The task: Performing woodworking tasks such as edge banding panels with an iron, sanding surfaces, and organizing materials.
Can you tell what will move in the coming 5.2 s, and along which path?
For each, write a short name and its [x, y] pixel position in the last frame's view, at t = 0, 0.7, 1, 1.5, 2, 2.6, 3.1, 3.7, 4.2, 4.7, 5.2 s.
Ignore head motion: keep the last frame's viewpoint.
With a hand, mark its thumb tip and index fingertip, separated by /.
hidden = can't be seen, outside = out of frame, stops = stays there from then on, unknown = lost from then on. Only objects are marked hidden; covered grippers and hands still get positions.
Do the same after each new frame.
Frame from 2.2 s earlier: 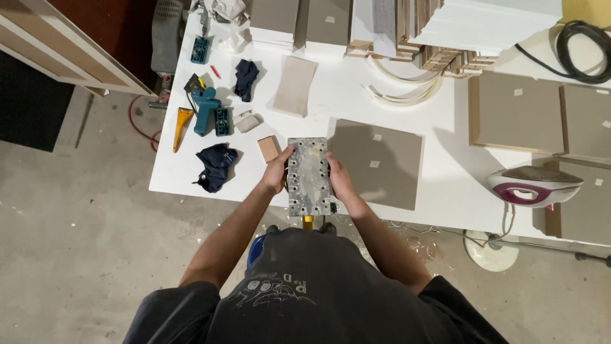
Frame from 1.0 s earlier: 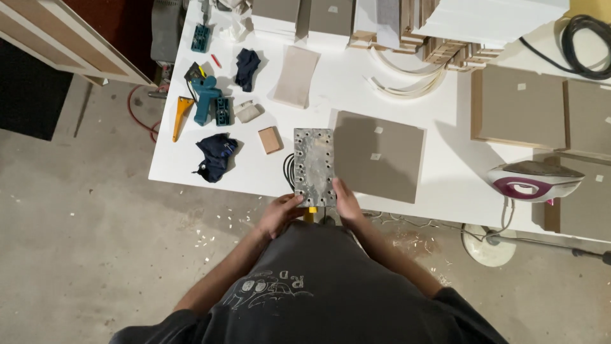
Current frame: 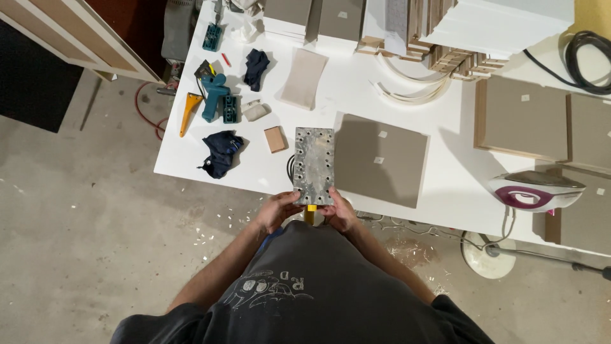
yellow electric sander: [314, 167] [316, 167] [315, 165] [293, 230] outside outside outside outside outside outside outside
left hand: [302, 190]/[299, 192] [302, 191]/[300, 192] [283, 185]/[291, 195] [276, 248]/[278, 244] outside outside outside outside outside outside outside
right hand: [333, 187]/[333, 194] [326, 168]/[336, 169] [327, 160]/[332, 161] [308, 205]/[290, 212] [238, 230]/[241, 238] outside outside outside outside outside outside

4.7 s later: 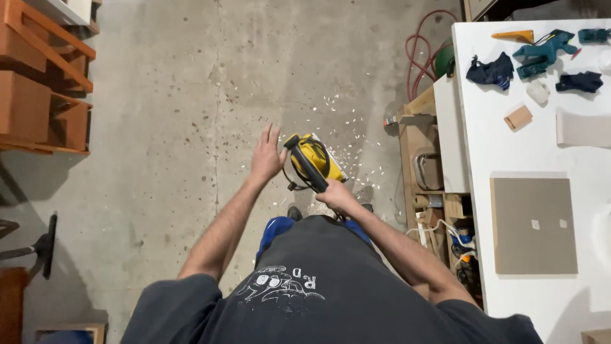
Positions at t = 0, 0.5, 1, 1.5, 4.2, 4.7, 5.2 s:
yellow electric sander: [311, 161] [314, 165] [382, 153] outside hidden outside outside
left hand: [285, 151]/[279, 128] [292, 156]/[290, 148] [338, 149]/[341, 146] [463, 147]/[461, 150] unknown
right hand: [313, 199]/[320, 192] [327, 208]/[330, 199] [374, 206]/[380, 200] outside unknown

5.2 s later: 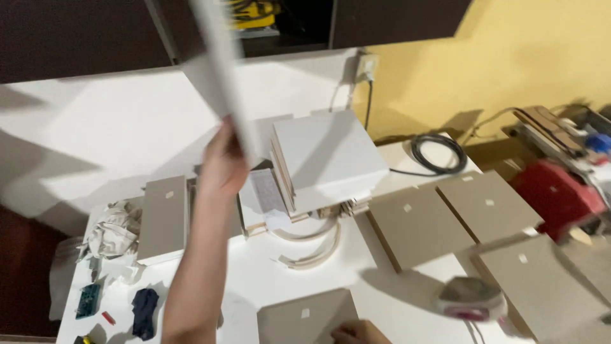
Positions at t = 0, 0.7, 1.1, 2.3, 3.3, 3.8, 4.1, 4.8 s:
dark brown cabinet door: [210, 67] [220, 15] hidden hidden hidden hidden hidden hidden
left hand: [232, 117]/[244, 115] [288, 52]/[287, 58] [426, 334]/[422, 329] outside outside outside outside outside
right hand: [333, 331]/[332, 336] outside [410, 322]/[392, 327] outside outside outside outside outside

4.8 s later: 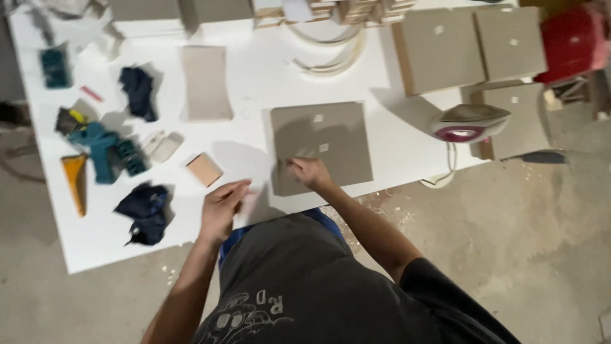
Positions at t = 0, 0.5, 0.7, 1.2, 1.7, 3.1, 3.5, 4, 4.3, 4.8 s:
bunch of cream edge banding strips: [334, 68] [334, 68] [325, 70] [315, 77] [287, 154] [243, 180] [251, 168] [259, 165] [271, 159] [261, 171]
single cream edge banding strip: hidden hidden hidden [301, 78] [301, 78] [297, 72] [299, 58] [319, 42] hidden hidden
left hand: [246, 186]/[248, 181] [276, 177]/[279, 186] [287, 185]/[294, 194] [306, 172]/[302, 170] [293, 172]/[292, 161] [247, 181]/[251, 172] [257, 175]/[261, 166] [268, 172]/[271, 166] [272, 156]/[275, 147] [266, 173]/[268, 162]
right hand: [289, 164]/[288, 160] [341, 87]/[339, 70] [328, 81]/[329, 62] [334, 99]/[335, 94] [303, 163]/[302, 153] [322, 94]/[321, 94] [321, 75]/[321, 72] [319, 74]/[321, 73] [309, 99]/[308, 96] [351, 59]/[351, 38]

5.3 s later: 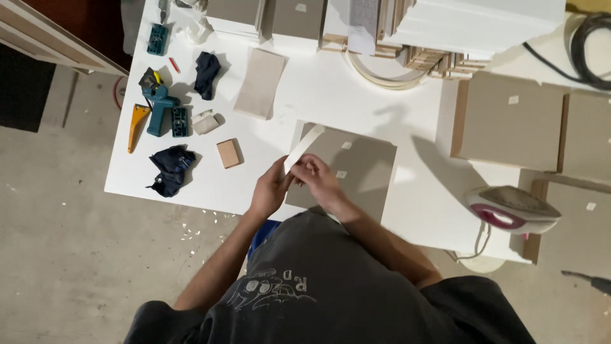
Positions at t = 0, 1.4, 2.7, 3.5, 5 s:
bunch of cream edge banding strips: [294, 159] [215, 182] [211, 168] [207, 174] [211, 187]
left hand: [295, 173]/[289, 155] [276, 172]/[271, 162] [261, 168]/[259, 168] [246, 177]/[245, 181] [279, 181]/[271, 179]
right hand: [292, 166]/[292, 166] [276, 164]/[281, 163] [300, 160]/[305, 159] [304, 158]/[310, 157] [267, 165]/[277, 163]

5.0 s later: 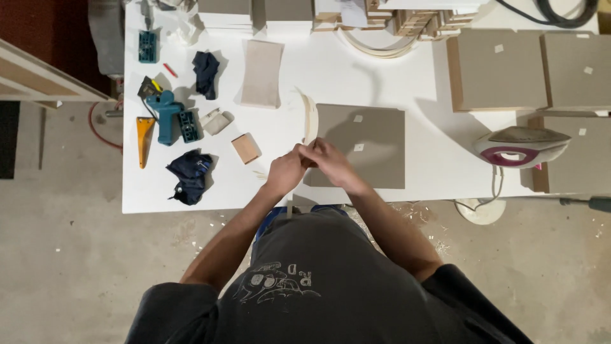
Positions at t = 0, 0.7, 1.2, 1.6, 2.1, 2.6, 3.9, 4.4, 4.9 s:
bunch of cream edge banding strips: [307, 139] [333, 152] [348, 87] [335, 48] [333, 49] [314, 52] stops
curved cream edge banding strips: [378, 54] [378, 54] [378, 54] [378, 54] [378, 54] [378, 54] [378, 54] [379, 57] [342, 151]
beige sandpaper sheet: [262, 74] [262, 74] [262, 74] [262, 74] [262, 74] [256, 75] [250, 154] [242, 155] [242, 155]
left hand: [312, 158]/[302, 159] [321, 178]/[310, 170] [332, 114]/[325, 109] [315, 76]/[308, 68] [312, 85]/[305, 73] [244, 89]/[236, 88] [242, 170]/[232, 169] [265, 165]/[257, 159] [326, 144]/[324, 141]
right hand: [300, 143]/[304, 143] [322, 130]/[331, 117] [380, 120]/[386, 116] [412, 149]/[412, 153] [411, 145]/[411, 153] [413, 137]/[413, 142] [355, 81]/[356, 72] [378, 65]/[377, 63] [371, 164]/[366, 163]

